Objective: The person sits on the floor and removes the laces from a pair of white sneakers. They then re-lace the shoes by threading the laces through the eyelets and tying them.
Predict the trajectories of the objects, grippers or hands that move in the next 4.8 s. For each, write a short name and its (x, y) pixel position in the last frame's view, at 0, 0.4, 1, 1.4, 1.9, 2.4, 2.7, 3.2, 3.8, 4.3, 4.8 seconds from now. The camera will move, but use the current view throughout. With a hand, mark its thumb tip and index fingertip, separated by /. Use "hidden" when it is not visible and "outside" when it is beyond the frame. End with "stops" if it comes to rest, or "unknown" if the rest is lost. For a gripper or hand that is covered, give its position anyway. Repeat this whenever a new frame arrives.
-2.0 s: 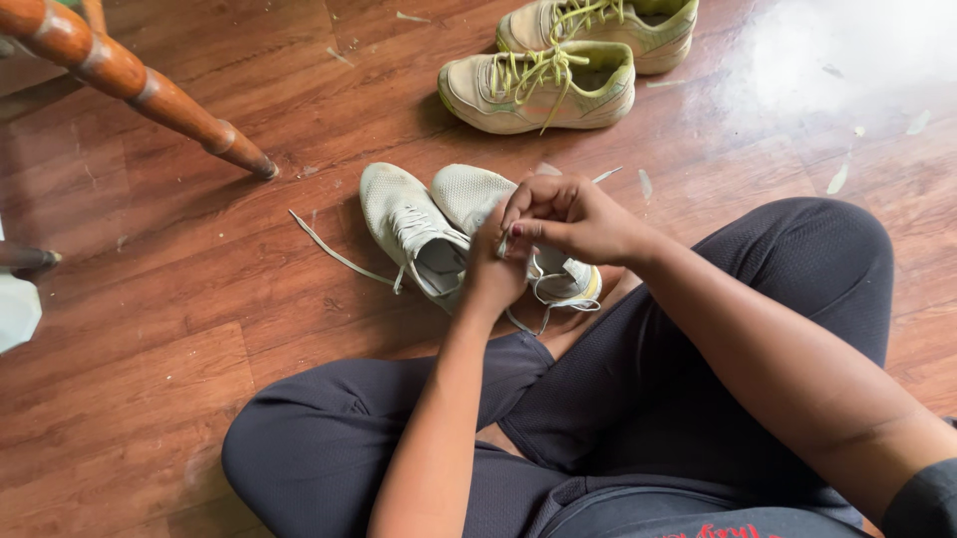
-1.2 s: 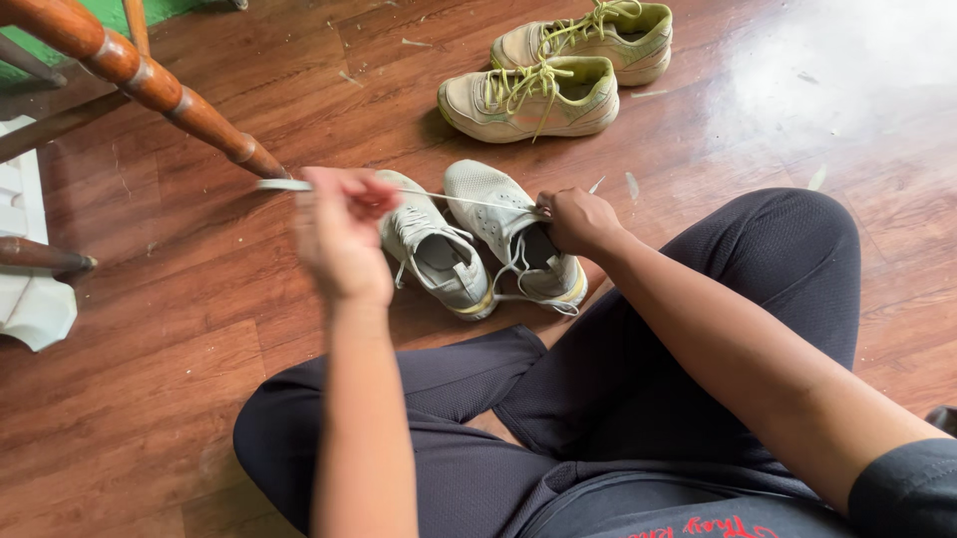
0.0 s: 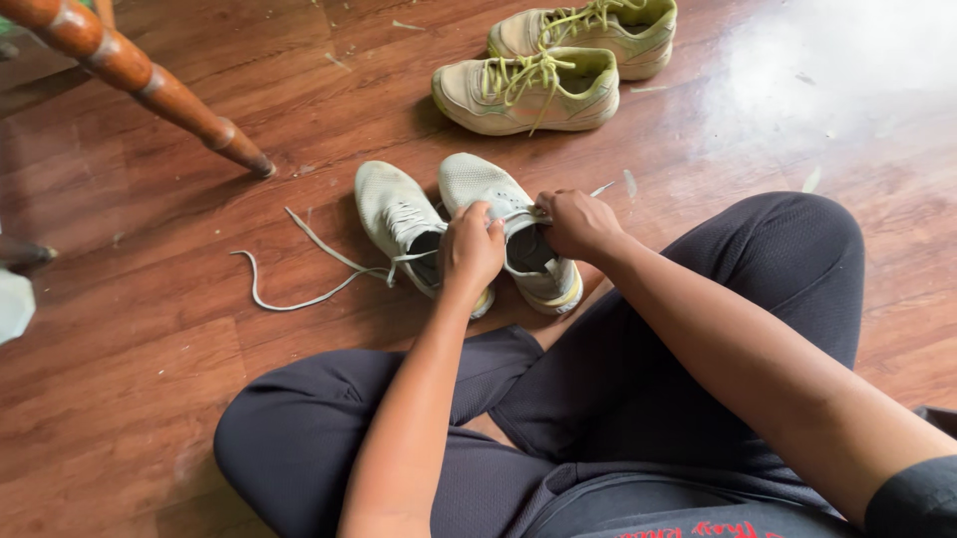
white knit sneaker: (513, 229) (505, 225) (497, 224) (493, 222) (491, 224) (476, 217) (448, 209) stops
white shoelace: (392, 263) (376, 259) (371, 201) (333, 245) (342, 247) (421, 219) (473, 218) (497, 218) (494, 178) (476, 200) (500, 184)
left hand: (504, 214)/(491, 200) (465, 196)/(458, 199) (303, 192)/(291, 203) (483, 215)/(478, 192) (490, 221)/(481, 224) (433, 213)/(422, 217) (487, 209)/(473, 219) (516, 226)/(491, 201) (449, 222)/(444, 230) (494, 223)/(487, 216) (467, 223)/(462, 219)
right hand: (549, 224)/(543, 210) (551, 221)/(541, 207) (548, 220)/(539, 203) (547, 221)/(538, 199) (547, 219)/(539, 205) (549, 205)/(548, 177) (501, 252)/(501, 229) (481, 248)/(475, 248) (583, 116)/(569, 124) (476, 256)/(473, 261) (550, 150)/(539, 151)

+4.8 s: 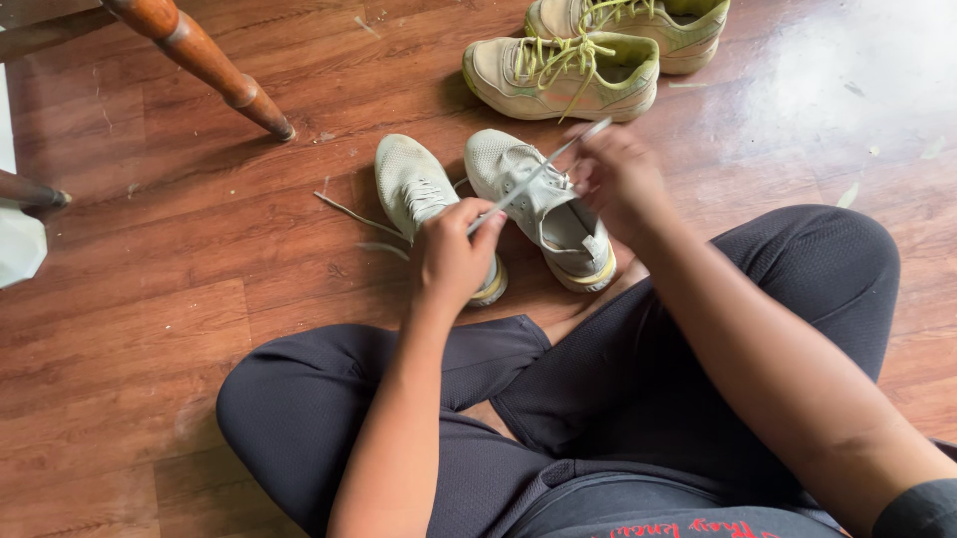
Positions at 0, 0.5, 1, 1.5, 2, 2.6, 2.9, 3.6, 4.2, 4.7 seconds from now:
white knit sneaker: (538, 205) (538, 205) (538, 205) (538, 205) (538, 205) (538, 205) (538, 205) (528, 185) (535, 189) (530, 195)
white shoelace: (535, 173) (531, 176) (544, 169) (547, 167) (540, 171) (551, 166) (562, 161) (556, 164) (578, 199) (569, 197)
left hand: (498, 211)/(493, 206) (503, 211)/(498, 217) (490, 212)/(486, 218) (507, 220)/(500, 225) (479, 217)/(483, 211) (499, 219)/(498, 210) (515, 218)/(515, 209) (546, 233)/(514, 215) (526, 228)/(521, 215) (538, 240)/(524, 226)
right hand: (589, 142)/(578, 142) (518, 207)/(507, 214) (600, 134)/(588, 130) (525, 198)/(516, 198) (568, 155)/(554, 152) (529, 199)/(536, 178) (520, 217)/(512, 198) (574, 162)/(566, 158) (568, 168)/(560, 158) (567, 171)/(557, 163)

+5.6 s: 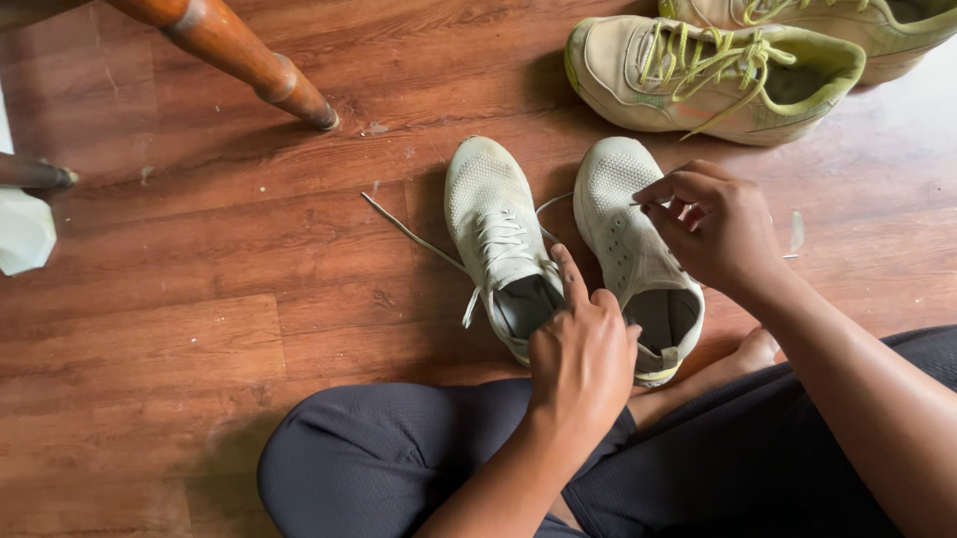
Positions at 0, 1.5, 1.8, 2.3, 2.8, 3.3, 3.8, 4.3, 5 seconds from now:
white shoelace: (670, 239) (663, 265) (669, 275) (705, 192) (708, 191) (712, 193) (715, 197) stops
left hand: (637, 333)/(593, 310) (631, 326)/(600, 305) (632, 327)/(601, 306) (637, 326)/(603, 306) (624, 336)/(577, 323) (612, 328)/(564, 319) (599, 320)/(554, 313) (566, 313)/(525, 314) (500, 329)/(460, 270)
right hand: (654, 208)/(639, 195) (643, 219)/(630, 205) (639, 225)/(625, 211) (636, 239)/(621, 226) (634, 243)/(622, 230) (635, 245)/(625, 233) (642, 248)/(631, 235) stops

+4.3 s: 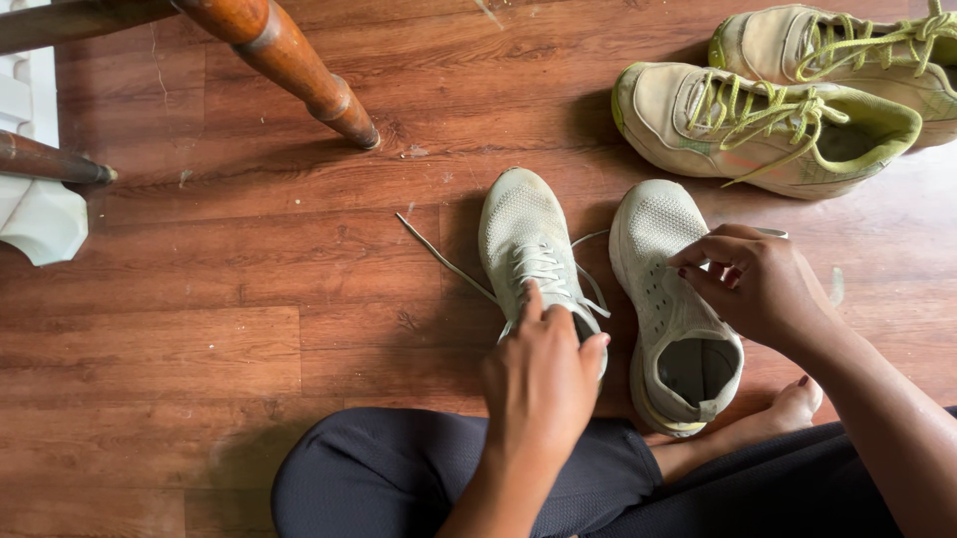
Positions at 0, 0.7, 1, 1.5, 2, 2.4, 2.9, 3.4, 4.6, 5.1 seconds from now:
white shoelace: (767, 233) (766, 232) (764, 232) (765, 232) (762, 235) (766, 234) (768, 230) (733, 316) stops
left hand: (602, 339)/(558, 336) (535, 350)/(496, 286) (540, 350)/(508, 298) (605, 383)/(565, 294) (620, 366)/(572, 289) (614, 353)/(563, 282) (580, 337)/(529, 282) (562, 334)/(518, 296) stops

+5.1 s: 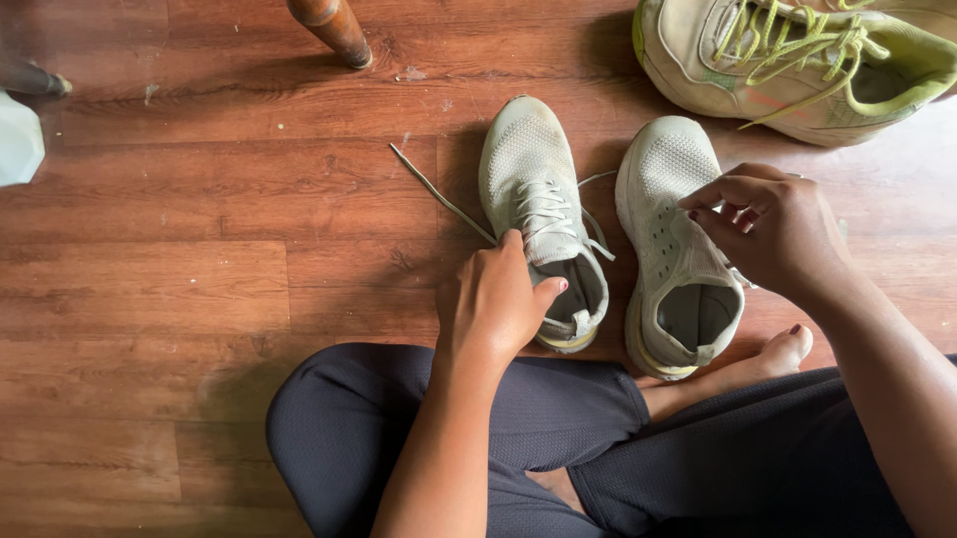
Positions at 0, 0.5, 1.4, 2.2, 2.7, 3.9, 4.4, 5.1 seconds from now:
white shoelace: (737, 271) (734, 278) (745, 226) (762, 183) (764, 184) (763, 188) (751, 273) (746, 179)
left hand: (560, 283)/(513, 248) (603, 275)/(567, 193) (670, 307)/(636, 279) (677, 308)/(647, 282) (678, 313)/(636, 257) (643, 301)/(577, 231) (763, 336)/(737, 299) (768, 333)/(726, 290)
right hand: (699, 216)/(690, 203) (710, 212)/(698, 201) (704, 230)/(699, 223) (707, 239)/(697, 228) (705, 239)/(696, 228) (708, 238)/(699, 228) (717, 225)/(708, 215) (707, 242)/(692, 230)

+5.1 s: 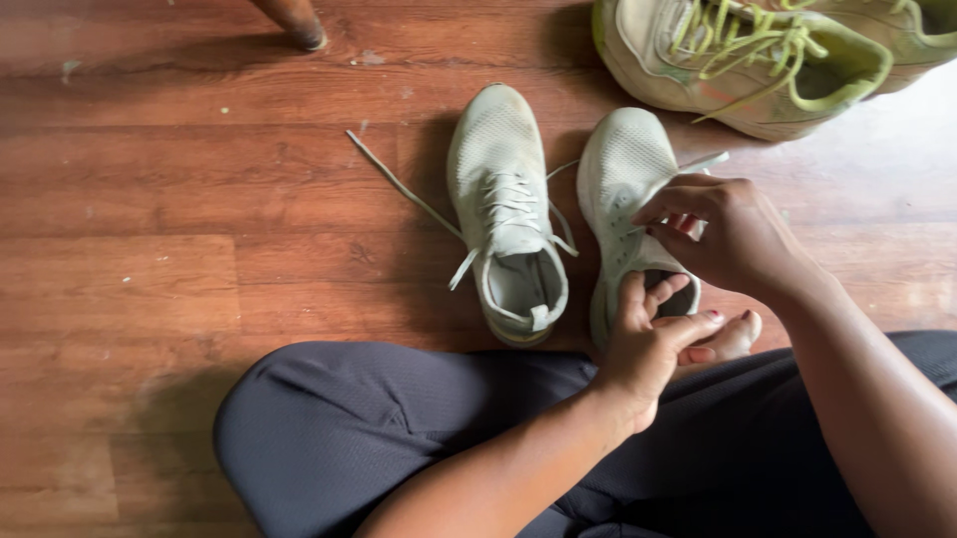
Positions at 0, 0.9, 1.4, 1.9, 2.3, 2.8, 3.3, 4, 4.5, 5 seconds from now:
white knit sneaker: (631, 232) (637, 232) (637, 232) (637, 233) (637, 234) (637, 230) (636, 232) (635, 222) (638, 217) (636, 210)
left hand: (713, 317)/(674, 277) (725, 314)/(685, 278) (725, 314)/(685, 277) (724, 313)/(684, 283) (724, 316)/(684, 287) (722, 312)/(688, 282) (700, 319)/(687, 289) (630, 284)/(608, 264) (619, 273)/(608, 267) (619, 270)/(613, 256)
right hand: (656, 230)/(642, 219) (655, 229)/(639, 219) (657, 228)/(640, 218) (654, 232)/(637, 219) (656, 230)/(639, 220) (658, 227)/(643, 217) (661, 223)/(650, 210) (648, 244)/(633, 226) (647, 249)/(631, 226) (638, 248)/(626, 229)

